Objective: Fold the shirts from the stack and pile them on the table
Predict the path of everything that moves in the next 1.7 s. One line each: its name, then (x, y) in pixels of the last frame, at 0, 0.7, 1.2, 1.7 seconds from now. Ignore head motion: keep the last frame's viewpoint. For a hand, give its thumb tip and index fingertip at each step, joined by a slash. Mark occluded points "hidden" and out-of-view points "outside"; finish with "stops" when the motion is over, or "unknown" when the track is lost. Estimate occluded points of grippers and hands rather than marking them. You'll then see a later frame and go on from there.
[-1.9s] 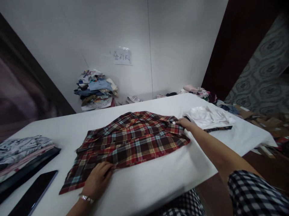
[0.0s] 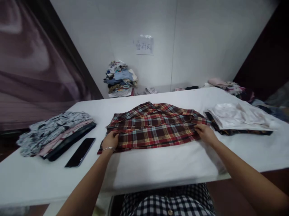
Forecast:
left hand: (118, 134)/(118, 135) (123, 137)/(123, 134) (123, 131)/(123, 130) (129, 137)/(129, 136)
right hand: (195, 130)/(192, 129) (182, 132)/(182, 131) (179, 123)/(178, 121) (194, 127)/(192, 126)

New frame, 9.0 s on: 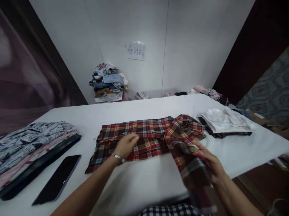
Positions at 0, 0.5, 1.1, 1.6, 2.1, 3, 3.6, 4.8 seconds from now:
brown and red plaid shirt: (151, 139) (148, 140) (149, 139) (155, 139) (156, 138) (152, 139) (158, 137) (148, 138)
left hand: (136, 138)/(138, 138) (162, 155)/(162, 152) (150, 164)/(154, 142) (112, 159)/(112, 156) unknown

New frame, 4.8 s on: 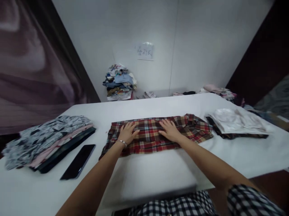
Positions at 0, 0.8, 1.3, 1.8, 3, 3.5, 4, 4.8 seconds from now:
brown and red plaid shirt: (154, 134) (152, 134) (151, 133) (149, 133) (168, 135) (166, 135) (168, 133) (174, 133)
right hand: (161, 133)/(160, 125) (176, 122)/(177, 118) (193, 120)/(191, 116) (197, 114)/(194, 115) (164, 138)/(163, 129) (145, 138)/(145, 128) (138, 141)/(139, 133) (144, 132)/(144, 122)

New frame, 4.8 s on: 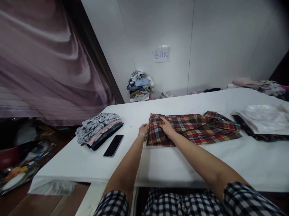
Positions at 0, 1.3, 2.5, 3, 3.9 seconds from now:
brown and red plaid shirt: (190, 129) (191, 129) (179, 132) (187, 130) (189, 130)
left hand: (150, 124)/(149, 124) (156, 126)/(155, 129) (147, 130)/(145, 131) (168, 119)/(167, 121) (164, 127)/(164, 131)
right hand: (160, 126)/(161, 117) (155, 114)/(155, 114) (149, 136)/(150, 128) (171, 120)/(163, 125) (185, 134)/(184, 125)

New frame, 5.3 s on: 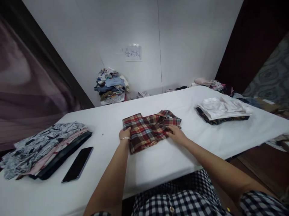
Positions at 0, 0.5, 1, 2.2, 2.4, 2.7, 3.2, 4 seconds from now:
brown and red plaid shirt: (150, 130) (147, 135) (148, 135) (148, 137) (148, 137) (145, 137) (150, 98) (157, 136)
left hand: (132, 128)/(131, 128) (130, 138)/(128, 138) (127, 135)/(127, 141) (141, 125)/(138, 119) (143, 125)/(141, 118) (142, 122)/(141, 120) (134, 106)/(131, 105) (145, 128)/(144, 131)
right hand: (166, 133)/(165, 127) (148, 135)/(148, 132) (152, 136)/(151, 135) (159, 140)/(158, 142) (155, 138)/(155, 140) (154, 137)/(155, 138) (171, 109)/(170, 108) (169, 127)/(169, 123)

